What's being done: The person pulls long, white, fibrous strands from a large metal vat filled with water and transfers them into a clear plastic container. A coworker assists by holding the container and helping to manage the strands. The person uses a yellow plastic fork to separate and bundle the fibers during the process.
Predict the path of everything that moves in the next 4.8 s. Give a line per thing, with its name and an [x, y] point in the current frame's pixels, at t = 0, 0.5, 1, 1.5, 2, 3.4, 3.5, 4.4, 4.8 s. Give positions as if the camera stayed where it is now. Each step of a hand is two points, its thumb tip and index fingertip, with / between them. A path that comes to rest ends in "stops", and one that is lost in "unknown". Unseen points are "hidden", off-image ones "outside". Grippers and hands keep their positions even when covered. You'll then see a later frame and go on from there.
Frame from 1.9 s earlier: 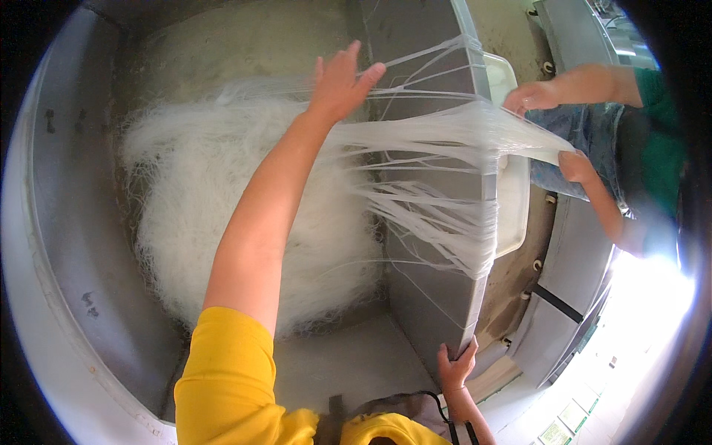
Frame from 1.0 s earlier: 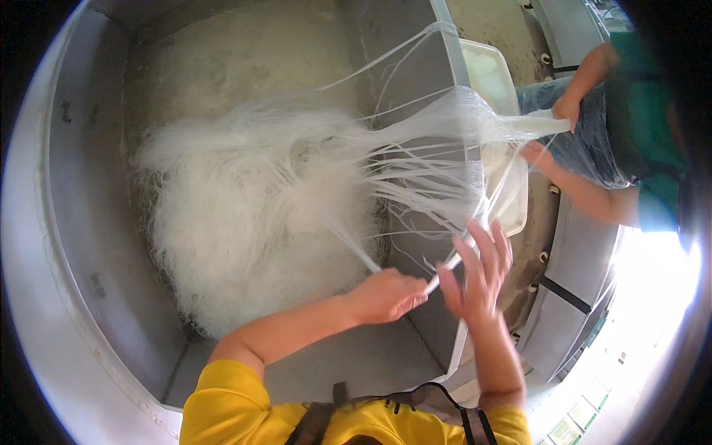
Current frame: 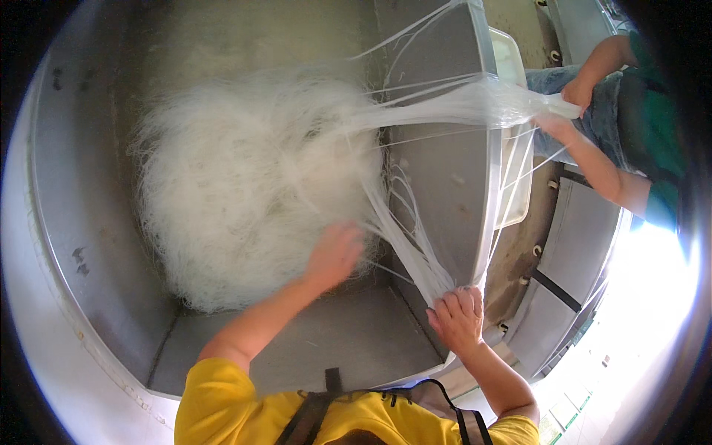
mass of long white noodle strands: [267, 187] [268, 188] [272, 189] [295, 188] [267, 194] [264, 195] [265, 187] [285, 176] [266, 170]
left hand: [357, 248]/[359, 235] [351, 198]/[338, 183] [366, 290]/[364, 282] [314, 153]/[315, 151] [137, 150]/[137, 152] [284, 257]/[284, 242] [281, 235]/[279, 219] [227, 102]/[221, 100] [199, 105]/[201, 79]
right hand: [432, 315]/[440, 303] [436, 304]/[440, 302] [435, 305]/[439, 299] [438, 308]/[439, 302] [439, 308]/[440, 298] [440, 297]/[442, 289] [439, 298]/[441, 290] [437, 314]/[438, 303] [440, 307]/[438, 297]

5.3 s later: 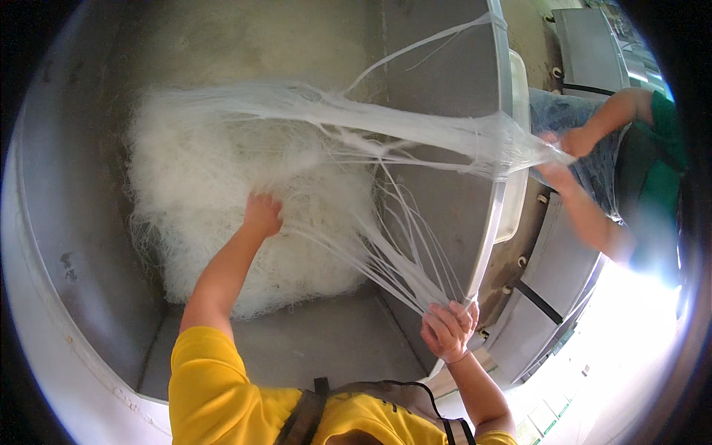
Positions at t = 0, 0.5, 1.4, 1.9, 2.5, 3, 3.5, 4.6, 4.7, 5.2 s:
mass of long white noodle strands: [256, 184] [242, 204] [264, 201] [238, 193] [244, 181] [240, 174] [284, 185] [278, 195] [267, 197] [239, 197]
left hand: [279, 222]/[278, 204] [299, 207]/[292, 187] [242, 182]/[239, 178] [122, 114]/[130, 114] [298, 192]/[295, 182] [325, 136]/[314, 100] [385, 133]/[379, 133] [274, 144]/[269, 139] [217, 152]/[211, 150] [154, 201]/[149, 193]
right hand: [429, 323]/[430, 316] [430, 321]/[431, 319] [442, 317]/[474, 310] [436, 321]/[475, 306] [436, 318]/[467, 305] [429, 321]/[465, 307] [428, 321]/[465, 310] [434, 342]/[442, 345] [449, 336]/[457, 338] [442, 326]/[448, 322]

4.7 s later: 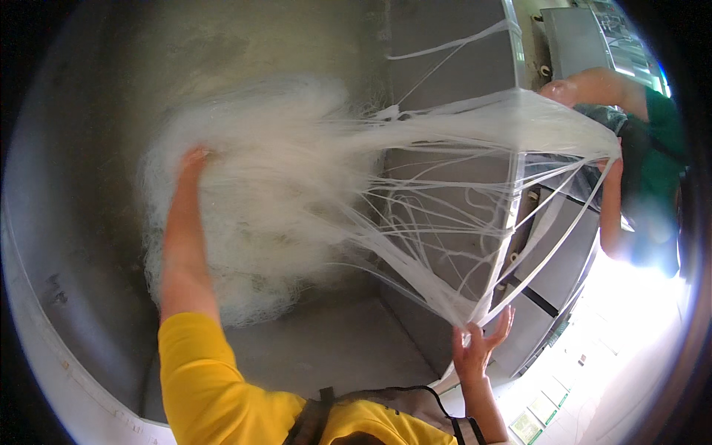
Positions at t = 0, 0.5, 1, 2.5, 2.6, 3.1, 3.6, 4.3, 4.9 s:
mass of long white noodle strands: [261, 195] [234, 196] [224, 192] [225, 230] [212, 231] [215, 220] [231, 209] [234, 208] [223, 214]
left hand: [205, 152]/[199, 150] [140, 203]/[135, 195] [261, 199]/[258, 182] [158, 196]/[152, 191] [122, 164]/[120, 162] [201, 198]/[198, 189] [320, 221]/[322, 198] [224, 301]/[225, 288] [242, 233]/[243, 217]
right hand: [459, 329]/[467, 331] [450, 321]/[457, 316] [452, 317]/[455, 313] [456, 316]/[460, 307] stops

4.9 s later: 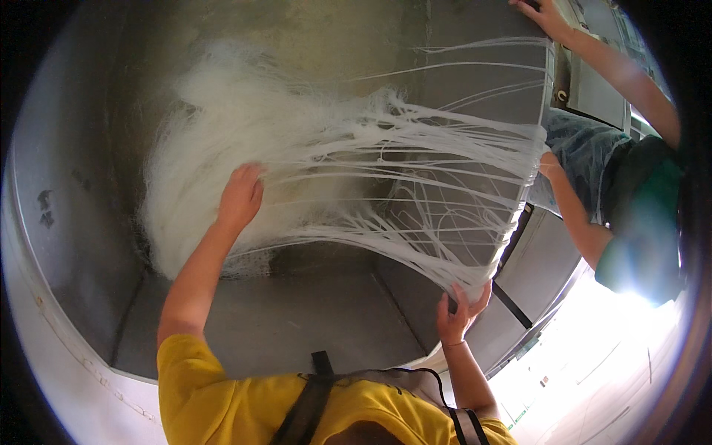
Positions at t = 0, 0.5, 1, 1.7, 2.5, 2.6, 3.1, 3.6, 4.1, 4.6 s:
mass of long white noodle strands: [245, 161] [239, 164] [227, 168] [212, 168] [225, 161] [212, 163] [211, 175] [211, 173] [220, 179] [230, 173]
left hand: [259, 184]/[263, 168] [136, 150]/[141, 150] [177, 232]/[174, 218] [230, 318]/[226, 301] [253, 257]/[261, 240] [275, 213]/[292, 196] [333, 203]/[337, 195] [376, 323]/[372, 302] [273, 213]/[286, 205] [282, 213]/[292, 203]
right hand: [449, 297]/[456, 286] [453, 298]/[460, 286] [433, 301]/[450, 291] [372, 142]/[380, 93] [396, 195]/[408, 180] [406, 225]/[417, 212] [438, 276]/[431, 243] [292, 194]/[287, 209] [369, 349]/[365, 341] [410, 339]/[400, 324]

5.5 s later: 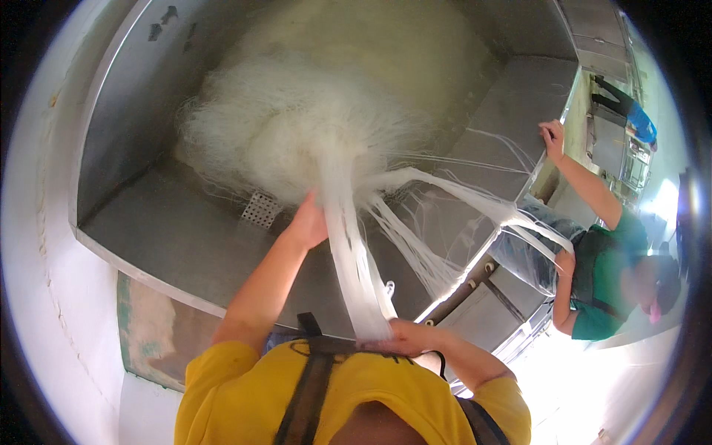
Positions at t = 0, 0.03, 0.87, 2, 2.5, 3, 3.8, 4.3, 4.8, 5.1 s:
mass of long white noodle strands: [300, 133] [301, 134] [312, 150] [315, 152] [438, 176] [398, 121] [301, 141] [324, 108] [349, 93] [349, 93]
left hand: [316, 191]/[334, 199] [325, 185]/[341, 192] [319, 224]/[327, 222] unknown
right hand: [367, 335]/[359, 333] [375, 345]/[367, 342] [374, 315]/[362, 309] [318, 276]/[318, 266] [561, 82]/[565, 73] unknown

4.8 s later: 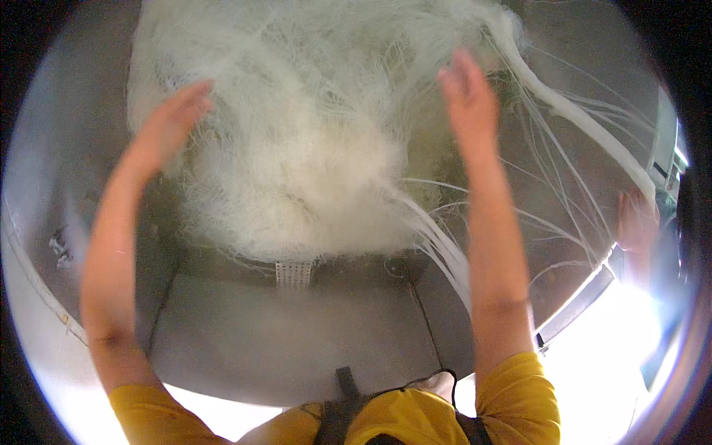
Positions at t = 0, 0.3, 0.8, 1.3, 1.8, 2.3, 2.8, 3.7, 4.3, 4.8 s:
mass of long white noodle strands: [306, 145] [306, 145] [311, 156] [324, 134] [326, 120] [334, 138] [324, 143] [332, 124] [336, 148] [323, 202]
left hand: [203, 103]/[203, 84] [286, 180]/[284, 167] [187, 242]/[193, 234] [283, 185]/[274, 163] [358, 201]/[351, 183] [380, 300]/[382, 284] [365, 284]/[363, 267] [389, 156]/[399, 165] [355, 391]/[352, 370] [339, 348]/[340, 329]
right hand: [439, 76]/[451, 57] [342, 176]/[342, 144] [420, 179]/[423, 166] [389, 142]/[395, 112] [387, 171]/[386, 161] [399, 237]/[402, 216] [353, 111]/[393, 82] [401, 335]/[397, 316] [364, 252]/[339, 256] outside

